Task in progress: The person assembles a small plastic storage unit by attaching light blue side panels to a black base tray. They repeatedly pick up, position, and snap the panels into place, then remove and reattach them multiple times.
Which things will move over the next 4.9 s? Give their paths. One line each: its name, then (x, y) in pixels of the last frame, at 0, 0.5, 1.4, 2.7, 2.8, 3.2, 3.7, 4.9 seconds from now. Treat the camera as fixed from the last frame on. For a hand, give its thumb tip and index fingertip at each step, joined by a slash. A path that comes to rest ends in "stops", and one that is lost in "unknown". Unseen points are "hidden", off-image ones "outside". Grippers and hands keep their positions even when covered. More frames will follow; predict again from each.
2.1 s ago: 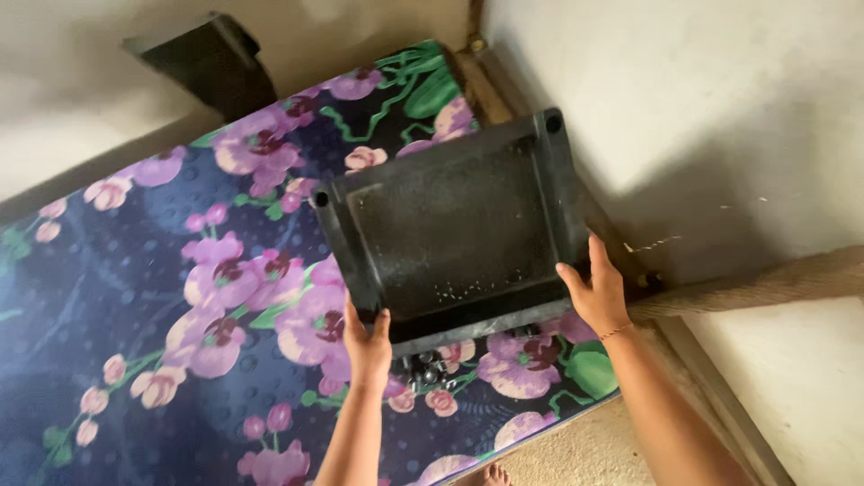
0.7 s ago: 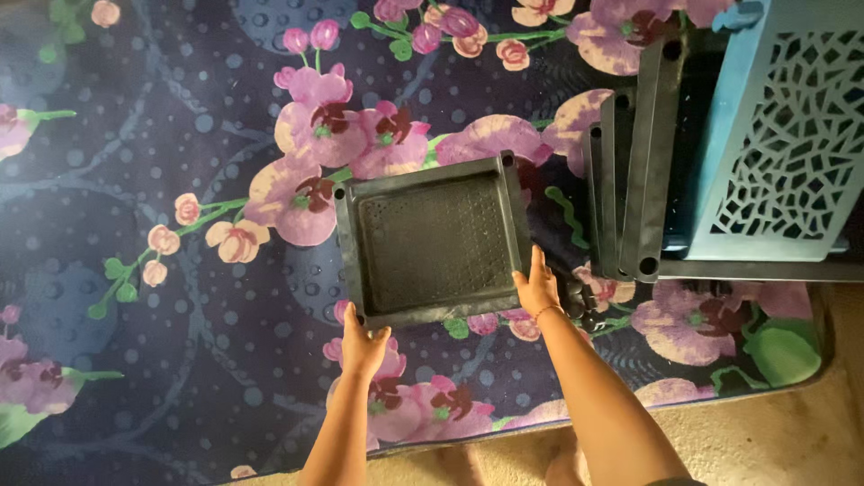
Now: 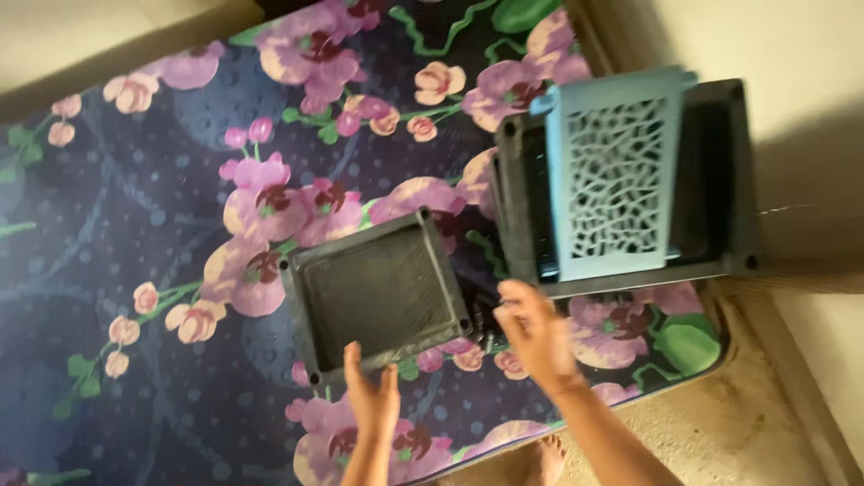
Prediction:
black plastic tray: (377, 296) (377, 296) (377, 296) (377, 296) (377, 296) (377, 296) (377, 296) (428, 290)
light blue lattice panel: (614, 178) (593, 183) (492, 245) (337, 310) (334, 312) (316, 319) (291, 318) (274, 310)
left hand: (390, 366)/(351, 346) (588, 266)/(542, 227) (480, 329)/(441, 288) (359, 389)/(327, 366) (358, 388)/(327, 367) (351, 385)/(334, 368) (285, 372)/(279, 353) (301, 354)/(277, 329)
right hand: (504, 310)/(513, 284) (628, 240)/(657, 219) (554, 305)/(547, 280) (344, 342)/(356, 334) (334, 346)/(351, 337) (299, 361)/(323, 348) (292, 359)/(309, 343) (331, 271)/(343, 281)

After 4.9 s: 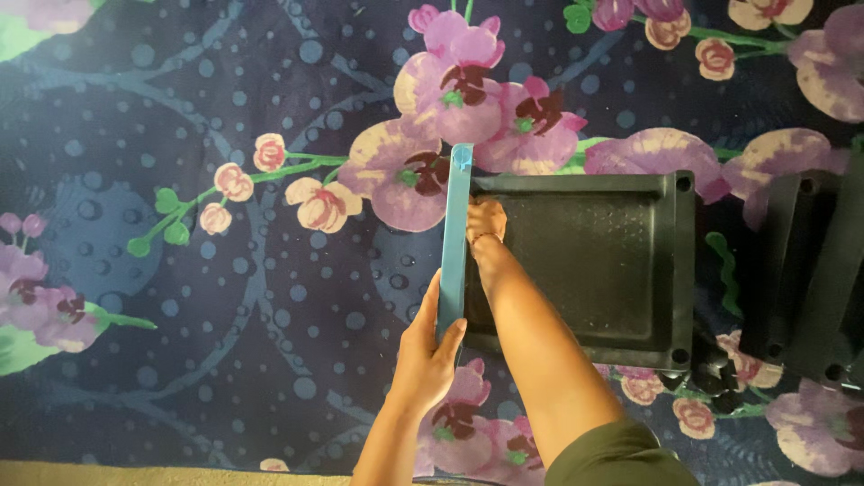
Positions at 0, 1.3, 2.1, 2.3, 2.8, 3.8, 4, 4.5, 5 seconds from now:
light blue lattice panel: (455, 250) (450, 250) (460, 254) (463, 254) (483, 269) stops
light blue lattice panel: outside outside outside outside outside outside outside (759, 301) (755, 281)
left hand: (461, 319)/(436, 268) (455, 300)/(437, 274) (461, 296)/(442, 276) (464, 296)/(439, 277) (486, 328)/(446, 284) (761, 364)/(742, 321) (751, 368)/(740, 322) (693, 375)/(691, 333) (690, 369)/(680, 329)
right hand: (463, 191)/(467, 207) (513, 325)/(540, 287) (629, 335)/(687, 302) (663, 350)/(715, 310) outside outside outside (813, 380)/(857, 391) (776, 338)/(821, 350)

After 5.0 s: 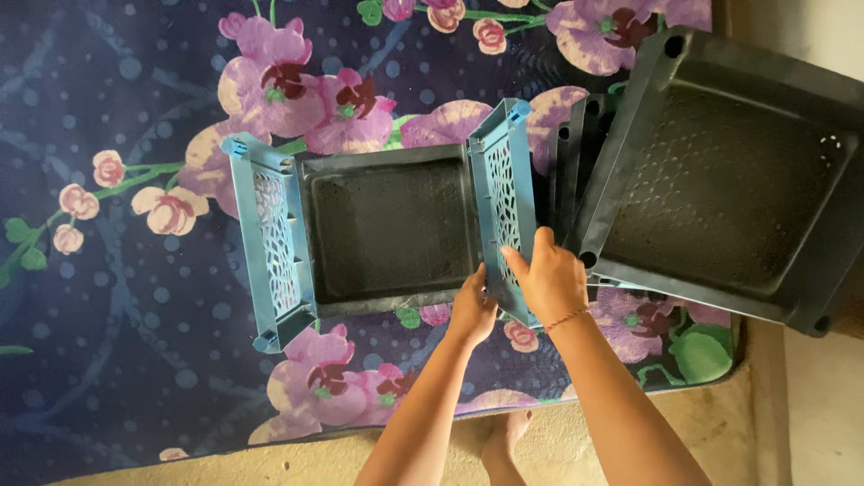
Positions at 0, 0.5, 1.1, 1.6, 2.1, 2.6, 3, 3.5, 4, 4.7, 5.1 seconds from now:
black plastic tray: (391, 229) (384, 227) (385, 228) (384, 228) (372, 226) (369, 234) (375, 224) (384, 233) (391, 230) stops
light blue lattice panel: (504, 209) (495, 204) (496, 211) (498, 216) (488, 212) (486, 205) (482, 195) (483, 215) (495, 221) stops
left hand: (490, 295)/(482, 265) (474, 293)/(470, 273) (475, 282)/(472, 273) (486, 276)/(470, 268) (470, 190)/(465, 149) (473, 194)/(467, 171) (458, 188)/(457, 151) (277, 243)/(226, 212) (274, 244)/(253, 238) (277, 253)/(256, 231) (277, 254)/(255, 233)
right hand: (503, 249)/(539, 252) (491, 240)/(526, 240) (499, 248)/(528, 237) (502, 253)/(531, 238) (491, 243)/(518, 230) (491, 240)/(515, 226) (488, 238)/(514, 228) (477, 243)/(511, 232) (336, 302)/(310, 271) (302, 253)/(295, 220) (286, 207)/(282, 185)

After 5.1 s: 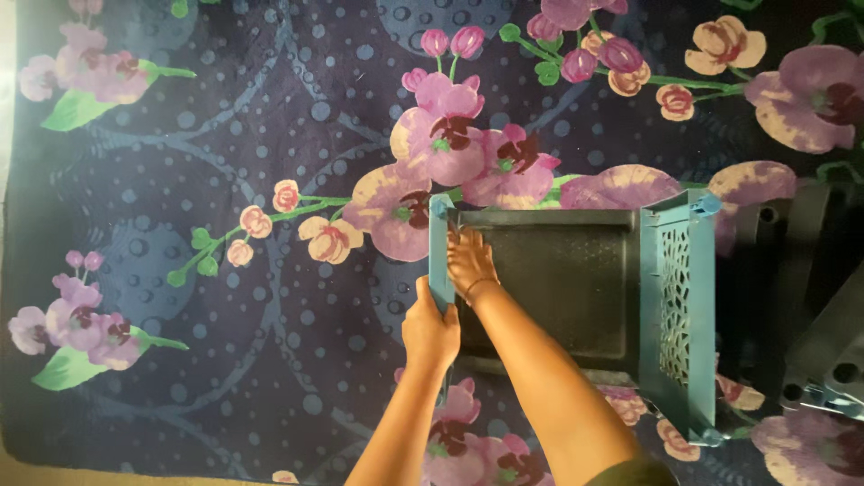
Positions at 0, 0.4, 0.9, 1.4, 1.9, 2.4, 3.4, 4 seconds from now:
light blue lattice panel: (440, 277) (439, 282) (439, 279) (440, 281) (439, 283) (445, 280) (442, 288) (444, 296)
light blue lattice panel: (676, 308) (676, 308) (676, 308) (676, 308) (676, 308) (679, 309) (688, 284) (700, 307)
left hand: (451, 305)/(435, 281) (447, 308)/(429, 279) (447, 308)/(429, 281) (446, 308)/(429, 282) (444, 308)/(431, 282) (445, 309)/(430, 286) (437, 303)/(421, 292) (449, 310)/(411, 282)
right hand: (446, 253)/(444, 230) (463, 238)/(448, 218) (503, 215)/(506, 215) (494, 216)/(496, 212) (446, 255)/(450, 222) (593, 266)/(641, 238) (653, 327)/(718, 286) (660, 350)/(734, 304)

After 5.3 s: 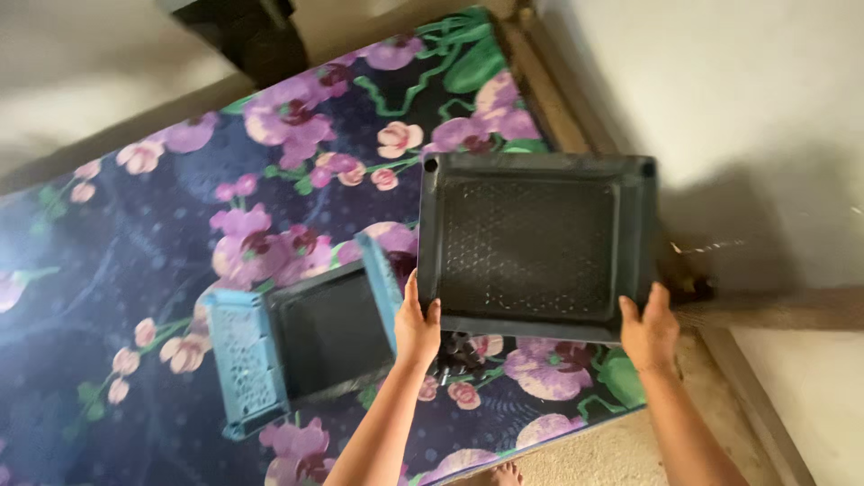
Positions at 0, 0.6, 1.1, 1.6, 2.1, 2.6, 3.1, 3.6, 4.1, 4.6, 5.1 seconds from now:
black perforated plastic tray: (536, 246) (302, 335) (291, 341) (287, 331) (306, 327) (305, 326) (305, 326) (299, 324) (296, 325) stops
left hand: (432, 303)/(409, 270) (235, 432)/(195, 410) (234, 424)/(199, 403) (235, 413)/(204, 392) (233, 408)/(247, 404) (235, 407)/(243, 413) (241, 402)/(239, 411) (254, 406)/(237, 414) (261, 408)/(237, 420) (234, 360)/(195, 330) (235, 334)/(192, 298)
right hand: (619, 299)/(652, 283) (424, 343)/(445, 313) (406, 343)/(424, 317) (400, 331)/(419, 305) (413, 339)/(432, 326) (416, 336)/(434, 332) (410, 331)/(436, 328) (408, 340)/(432, 329) (385, 312)/(385, 268) (392, 316)/(391, 271) (389, 323)/(390, 276)

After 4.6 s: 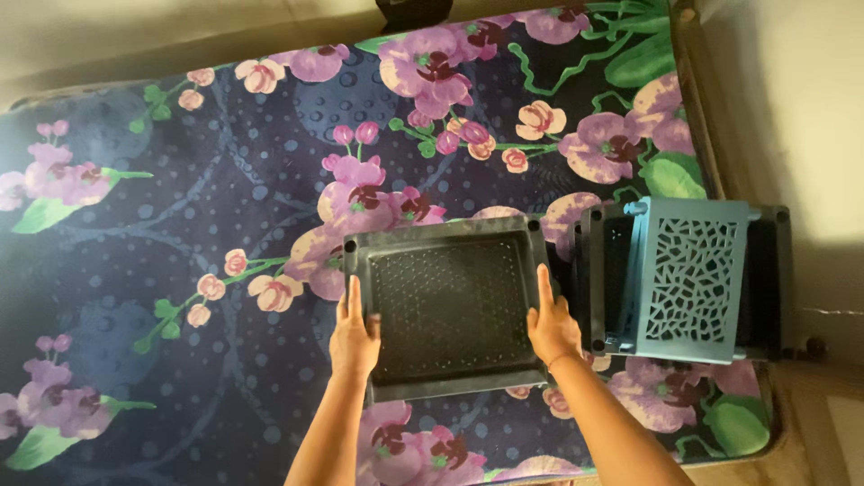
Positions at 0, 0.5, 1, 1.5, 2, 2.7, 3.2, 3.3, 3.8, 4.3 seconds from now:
black plastic tray: hidden hidden hidden (446, 264) (461, 277) (445, 300) (461, 295) (455, 297) (464, 290) hidden
light blue lattice panel: hidden hidden hidden (357, 298) (375, 293) (351, 317) (359, 332) (364, 346) (358, 318) hidden
light blue lattice panel: hidden hidden hidden (522, 258) (541, 276) (534, 289) (536, 322) (540, 324) (531, 309) hidden
black perforated plastic tray: (451, 308) (450, 307) (453, 324) (443, 382) (458, 381) (464, 408) (458, 413) (460, 419) (458, 397) (462, 318)
left hand: (371, 316)/(345, 278) (371, 288)/(340, 243) (361, 311)/(328, 274) (507, 343)/(475, 289) (547, 351)/(500, 317) (437, 388)/(399, 315) (386, 399)/(348, 354) (393, 404)/(350, 359) (384, 360)/(353, 322) (359, 294)/(353, 272)
right hand: (530, 309)/(545, 263) (529, 316)/(544, 268) (513, 247)/(526, 221) (530, 312)/(517, 296) (534, 282)/(538, 299) (504, 316)/(519, 325) (406, 328)/(378, 301) (382, 331)/(363, 319) (370, 295)/(352, 285) (399, 407)/(392, 380)

